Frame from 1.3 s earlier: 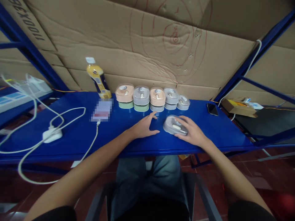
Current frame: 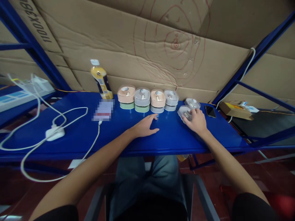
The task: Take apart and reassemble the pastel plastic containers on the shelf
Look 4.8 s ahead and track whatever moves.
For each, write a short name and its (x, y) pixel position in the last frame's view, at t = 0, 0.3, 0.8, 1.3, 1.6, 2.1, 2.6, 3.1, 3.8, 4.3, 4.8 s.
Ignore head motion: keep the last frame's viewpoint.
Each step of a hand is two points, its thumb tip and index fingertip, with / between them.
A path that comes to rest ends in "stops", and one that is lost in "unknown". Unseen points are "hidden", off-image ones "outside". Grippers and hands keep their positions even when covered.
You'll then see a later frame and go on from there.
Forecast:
grey plastic container: (184, 113) (180, 121) (161, 125) (151, 114) (160, 123) (159, 125) (180, 123) (183, 106) stops
grey plastic container: (171, 98) (171, 98) (171, 98) (171, 98) (171, 98) (171, 98) (171, 98) (171, 98) (173, 95) (158, 121) (159, 123)
clear plastic lid: (185, 112) (181, 119) (171, 113) (175, 113) (167, 119) (159, 123) (180, 122) (182, 104) hidden hidden hidden
clear plastic lid: hidden hidden hidden hidden hidden hidden hidden hidden (173, 94) (158, 119) (160, 119)
left hand: (158, 130)/(159, 116) (160, 133)/(158, 113) (157, 133)/(161, 125) (149, 120)/(148, 117) (157, 131)/(157, 113) (156, 136)/(157, 112) (156, 128)/(157, 114) (156, 127)/(157, 115) (156, 127)/(157, 116) (155, 126)/(154, 110) (157, 134)/(156, 110)
right hand: (182, 116)/(188, 111) (174, 122)/(178, 112) (166, 119)/(166, 107) (172, 118)/(173, 109) (167, 128)/(164, 111) (157, 134)/(151, 117) (178, 131)/(181, 118) (186, 108)/(187, 103) (170, 101)/(178, 91) (169, 133)/(158, 113) (160, 129)/(158, 111)

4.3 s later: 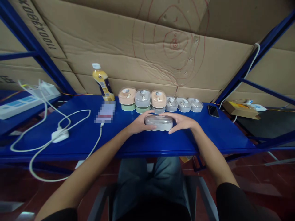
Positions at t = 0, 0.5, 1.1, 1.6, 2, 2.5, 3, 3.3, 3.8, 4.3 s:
grey plastic container: (159, 122) (159, 124) (151, 114) (161, 123) (159, 124) (159, 125) (194, 91) (197, 97) (196, 99) (196, 100)
grey plastic container: (171, 104) (171, 104) (171, 104) (171, 104) (171, 104) (171, 104) (171, 104) (171, 104) (171, 104) (173, 111)
clear plastic lid: (159, 120) (161, 120) (175, 110) (162, 120) (160, 122) (160, 123) (194, 90) (197, 95) hidden hidden
left hand: (156, 127)/(155, 111) (158, 135)/(157, 111) (151, 119)/(150, 118) (159, 135)/(157, 111) (160, 136)/(156, 110) (158, 136)/(156, 111) (156, 123)/(153, 107) (156, 123)/(154, 109) stops
right hand: (169, 134)/(158, 114) (161, 130)/(158, 112) (174, 115)/(172, 108) (162, 131)/(158, 113) (159, 134)/(154, 116) (159, 135)/(154, 116) (189, 97)/(199, 88) (192, 99)/(202, 94) (184, 101)/(189, 93) (167, 116)/(172, 108)

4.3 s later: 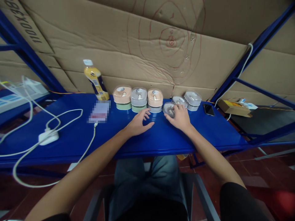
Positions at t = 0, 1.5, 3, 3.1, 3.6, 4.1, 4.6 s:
grey plastic container: (169, 110) (152, 118) (164, 104) stops
peach plastic container: (155, 98) (155, 98) (155, 98) (155, 98) (154, 96) (157, 122) (156, 123)
clear plastic lid: (170, 109) (171, 109) (167, 103) (167, 103) hidden hidden hidden
clear plastic lid: hidden hidden hidden hidden hidden (157, 119) (167, 109)
left hand: (153, 123)/(151, 110) (149, 124)/(150, 113) (152, 124)/(152, 113) (152, 124)/(152, 114) (152, 123)/(151, 113) (154, 130)/(151, 108) (154, 130)/(155, 116)
right hand: (163, 115)/(169, 107) (168, 114)/(168, 107) (172, 109)/(172, 104) (166, 107)/(168, 101) (152, 102)/(159, 94) (164, 132)/(156, 113) (161, 117)/(162, 104)

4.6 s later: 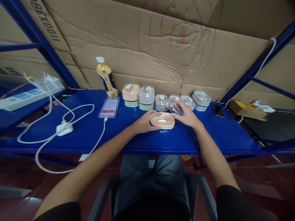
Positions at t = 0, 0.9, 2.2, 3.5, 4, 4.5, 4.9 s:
peach plastic container: (163, 121) (162, 118) (165, 121) (186, 96) (189, 97) stops
grey plastic container: (147, 95) (147, 95) (147, 95) (147, 95) (147, 95) (148, 97) (161, 100)
clear plastic lid: (175, 108) (166, 115) (165, 119) (187, 94) hidden hidden hidden
left hand: (161, 128)/(162, 115) (161, 126)/(159, 109) (159, 130)/(162, 106) (158, 119)/(157, 105) (153, 111)/(150, 117) (151, 110)/(144, 118) (147, 101)/(152, 105)
right hand: (169, 115)/(170, 102) (168, 126)/(165, 109) (163, 130)/(159, 113) (183, 97)/(191, 93) (154, 108)/(154, 91) (153, 105)/(148, 94) (166, 107)/(167, 92)

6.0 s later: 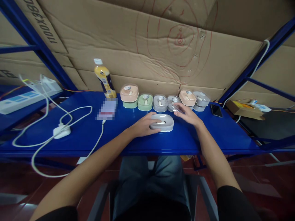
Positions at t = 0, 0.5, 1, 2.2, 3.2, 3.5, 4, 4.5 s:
grey plastic container: (162, 123) (153, 114) (162, 122) (173, 98) (175, 98) stops
green plastic container: (145, 103) (145, 103) (145, 103) (144, 103) (158, 121) (160, 123) (156, 113) (163, 123)
clear plastic lid: (177, 108) (176, 107) (162, 121) hidden hidden hidden hidden hidden
clear plastic lid: hidden hidden hidden hidden (159, 119) (163, 116) (177, 109) (165, 120)
left hand: (160, 131)/(163, 124) (153, 120)/(149, 111) (161, 135)/(160, 109) (153, 114)/(149, 104) (158, 132)/(159, 110) (158, 132)/(159, 110) (154, 121)/(155, 118) (160, 133)/(160, 111)
right hand: (172, 113)/(171, 106) (173, 114)/(172, 104) (160, 133)/(156, 113) (169, 99)/(180, 94) (157, 133)/(155, 111) (160, 125)/(159, 108) (172, 114)/(171, 105) (163, 129)/(159, 111)

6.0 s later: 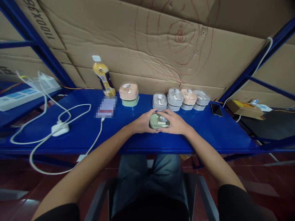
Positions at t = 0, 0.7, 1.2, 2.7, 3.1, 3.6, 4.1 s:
green plastic container: (159, 122) (159, 94) (159, 94) (161, 96) stops
peach plastic container: (129, 91) (127, 91) (128, 92) (160, 121) (161, 120) (156, 117) (163, 120)
clear plastic lid: (160, 120) (160, 92) hidden hidden hidden hidden hidden
clear plastic lid: hidden hidden (128, 89) (163, 115) (176, 110) (176, 109) (164, 118)
left hand: (158, 133)/(159, 109) (141, 104)/(137, 96) (137, 102)/(130, 94) (157, 130)/(159, 107) (157, 127)/(162, 120) (154, 122)/(155, 111) (161, 131)/(161, 108)
right hand: (157, 132)/(155, 113) (157, 102)/(164, 89) (154, 96)/(164, 92) (161, 125)/(160, 110) (172, 116)/(172, 108) (172, 116)/(173, 105) (159, 131)/(157, 112)

